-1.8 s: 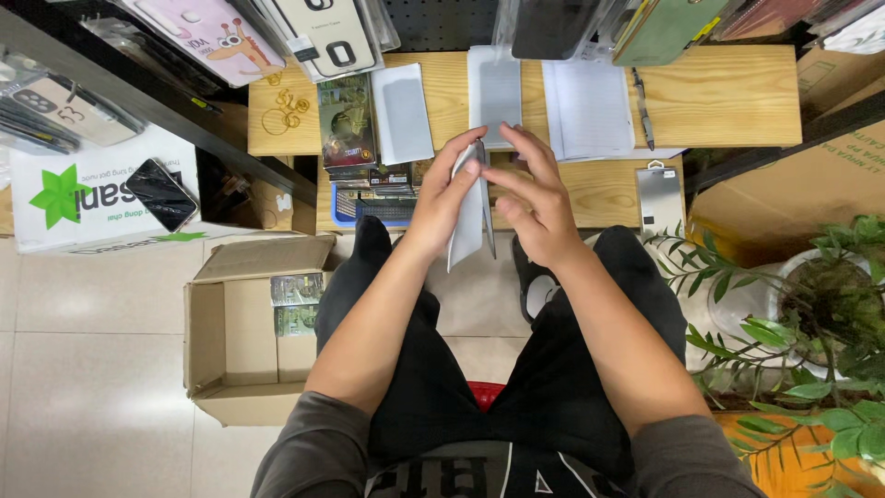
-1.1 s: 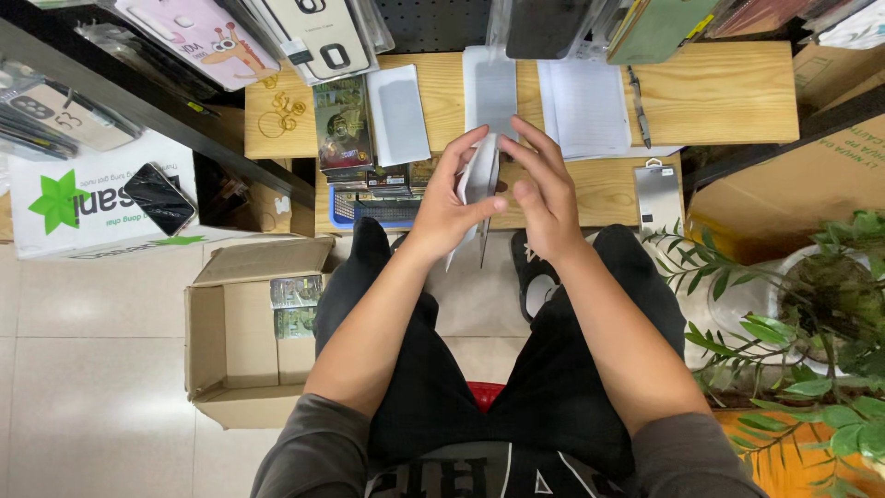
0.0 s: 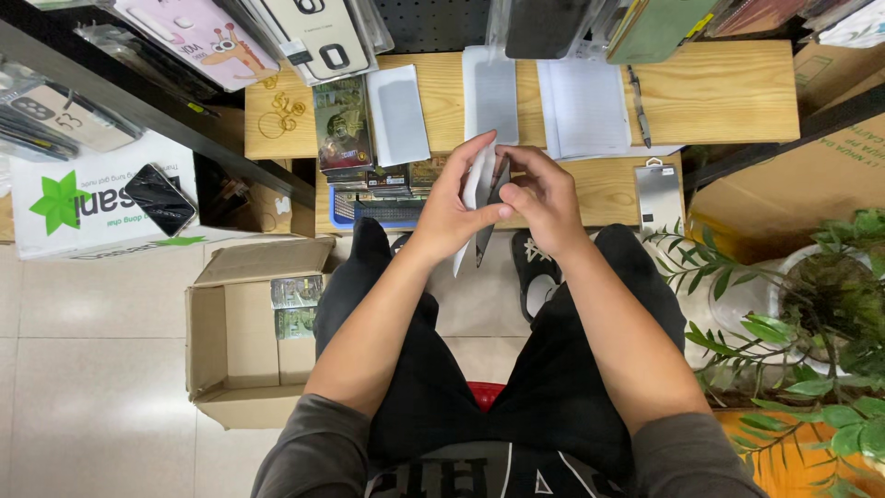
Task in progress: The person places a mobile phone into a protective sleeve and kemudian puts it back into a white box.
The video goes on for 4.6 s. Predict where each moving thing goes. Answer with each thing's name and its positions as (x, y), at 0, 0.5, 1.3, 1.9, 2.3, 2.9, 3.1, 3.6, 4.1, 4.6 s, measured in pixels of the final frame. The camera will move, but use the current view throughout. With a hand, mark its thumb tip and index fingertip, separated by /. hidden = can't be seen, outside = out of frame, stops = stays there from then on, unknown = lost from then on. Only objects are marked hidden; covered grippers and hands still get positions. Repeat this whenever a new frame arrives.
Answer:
white protective sleeve: (473, 191) (471, 188) (470, 190) (469, 190) (470, 189) (482, 187) (483, 179) (479, 171) (484, 174) (484, 177)
black phone screen protector: (491, 212) (489, 211) (499, 209) (497, 209) (498, 210) (541, 178) (563, 162) (579, 141) (569, 141) (537, 148)
left hand: (512, 212)/(488, 133) (510, 198)/(491, 132) (506, 190)/(492, 132) (505, 189)/(493, 135) (507, 188)/(496, 137) (470, 165)/(482, 175) (476, 170)/(478, 181) (475, 171)/(486, 167) (472, 175)/(484, 164) (478, 178)/(489, 168)
right hand: (499, 187)/(500, 152) (510, 177)/(504, 145) (517, 166)/(501, 146) (508, 169)/(498, 147) (507, 168)/(497, 151) (590, 136)/(559, 120) (628, 126)/(590, 112) (662, 126)/(621, 101) (641, 122)/(607, 107) (573, 137)/(590, 107)

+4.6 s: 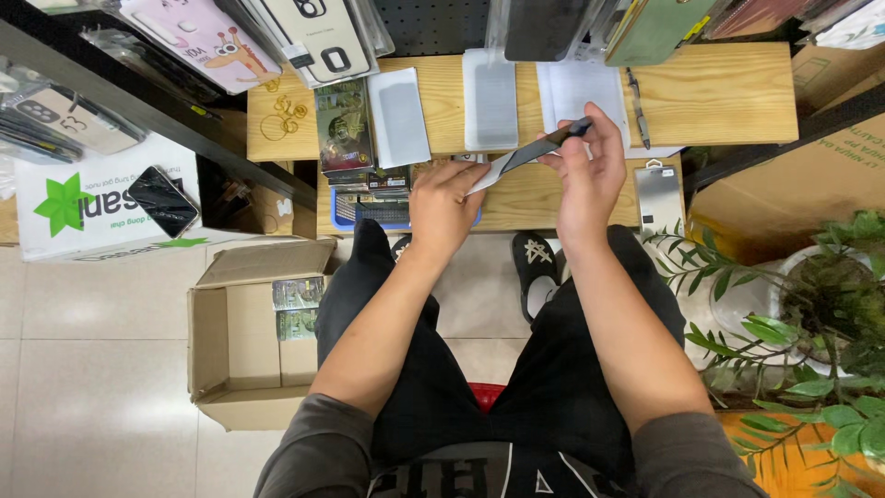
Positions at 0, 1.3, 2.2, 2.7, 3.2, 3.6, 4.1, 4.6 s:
white protective sleeve: (484, 178) (491, 205) (485, 197) (482, 197) (460, 181) (455, 171) (475, 162) (490, 158)
left hand: (478, 179)/(489, 170) (486, 166)/(496, 185) (461, 149)/(485, 163) (480, 162)/(484, 166) (445, 147)/(447, 146) (432, 143)/(431, 139) (455, 155)/(444, 148) (463, 158)/(445, 152)
right hand: (571, 138)/(589, 108) (513, 162)/(508, 152) (516, 167)/(519, 140) (507, 171)/(509, 149) (487, 190)/(490, 194) (485, 195)/(500, 205) (498, 172)/(511, 179) (512, 155)/(531, 165)

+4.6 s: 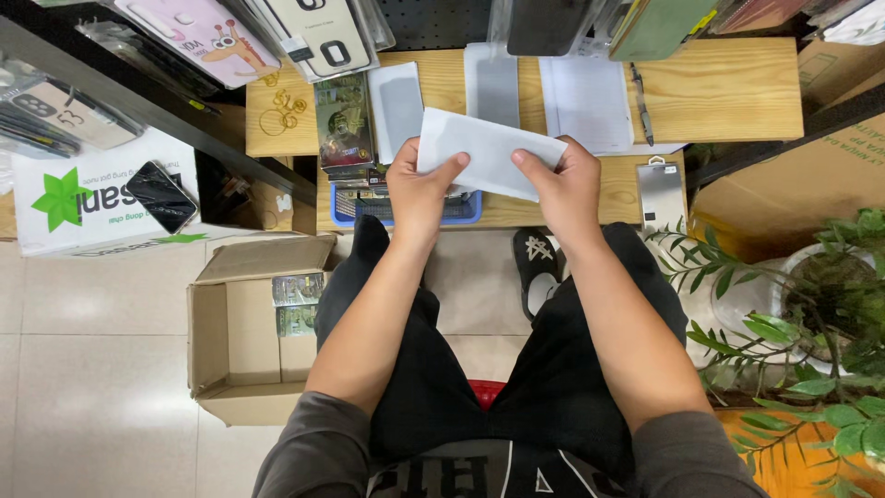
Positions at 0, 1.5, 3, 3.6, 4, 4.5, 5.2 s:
right hand: (514, 152)/(533, 162) (500, 161)/(528, 158) stops

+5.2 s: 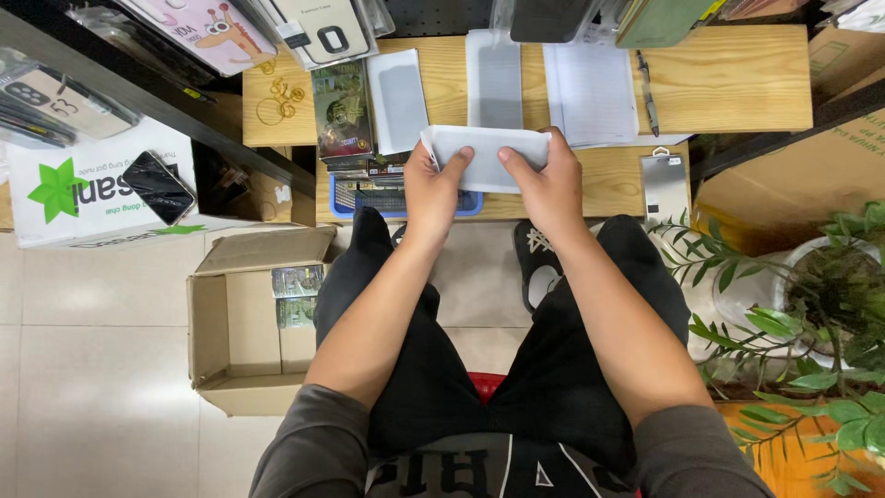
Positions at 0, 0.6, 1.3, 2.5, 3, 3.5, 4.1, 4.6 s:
white protective sleeve: (485, 158) (485, 158) (483, 158) (487, 157) (479, 142) (470, 135) (495, 142) (490, 140)
left hand: (469, 145)/(461, 143) (470, 145)/(461, 142) (470, 144)/(462, 141) (470, 143)/(461, 144) (442, 139)/(447, 136) (437, 135)/(415, 100) (479, 152)/(452, 135) (467, 145)/(446, 137)
right hand: (501, 153)/(525, 148) (500, 152)/(524, 148) (498, 152)/(522, 148) (502, 150)/(524, 148) (507, 141)/(521, 136) (496, 159)/(542, 93) (507, 148)/(538, 138) (505, 145)/(530, 136)

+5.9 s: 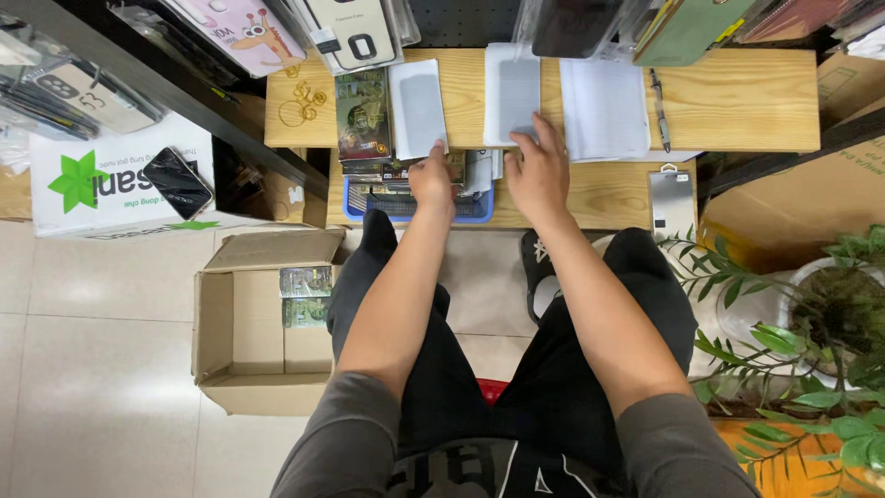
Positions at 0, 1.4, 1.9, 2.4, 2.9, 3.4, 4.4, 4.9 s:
white protective sleeve: (513, 94) (531, 87) stops
white protective sleeve: (419, 108) (472, 161) (497, 145) (545, 209) (555, 222) (555, 244) (539, 257) (472, 165)
black phone screen protector with wolf print: hidden hidden (508, 84) (578, 152) (587, 155) (676, 156) (543, 240) (497, 188)
left hand: (442, 144)/(440, 162) (469, 138)/(474, 144) (505, 164)/(497, 169) (541, 223)/(537, 216) (546, 242)/(548, 227) (535, 268)/(531, 261) (541, 197)/(574, 205) (466, 153)/(524, 149)
right hand: (509, 156)/(513, 136) (483, 209)/(479, 219) (491, 190)/(491, 188) (610, 166)/(561, 121) (624, 171)/(582, 128) (768, 116)/(728, 88) (585, 154)/(561, 141) (617, 216)/(571, 122)

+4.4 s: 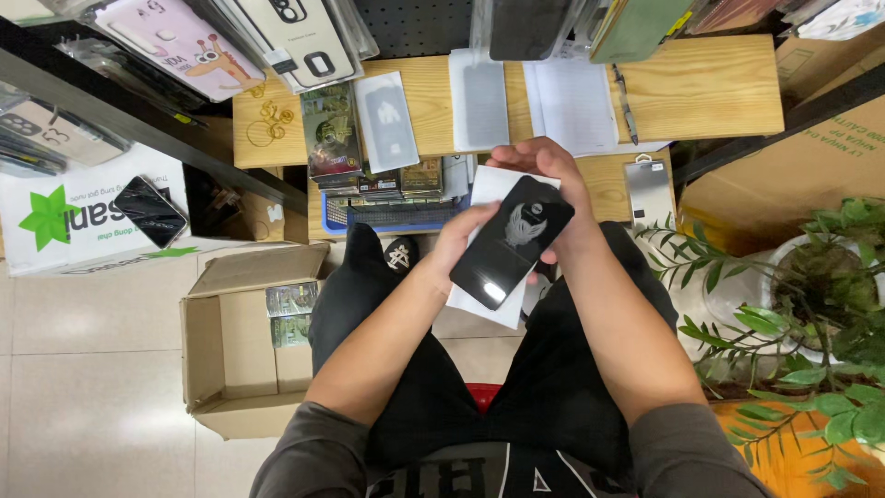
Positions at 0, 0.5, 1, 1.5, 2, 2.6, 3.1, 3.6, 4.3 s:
white protective sleeve: (495, 263) (422, 175) (429, 176) (388, 148) (387, 149) (410, 155) (402, 149) (458, 175) (430, 161)
black phone screen protector with wolf print: (512, 242) (458, 194) (469, 195) (435, 176) (435, 175) (450, 185) (443, 180) (484, 212) (468, 194)
left hand: (502, 200)/(536, 205) (423, 162)/(481, 154) (442, 176)/(490, 164) (396, 152)/(445, 138) (395, 149)/(443, 136) (426, 160)/(460, 156) (412, 152)/(457, 147) (485, 172)/(497, 171) (440, 165)/(464, 153)
right hand: (546, 152)/(523, 141) (575, 213)/(525, 124) (497, 200)/(498, 126) (433, 258)/(412, 206) (432, 265)/(405, 215) (464, 241)/(448, 175) (434, 263)/(409, 215) (490, 206)/(475, 146) (501, 181)/(499, 122)

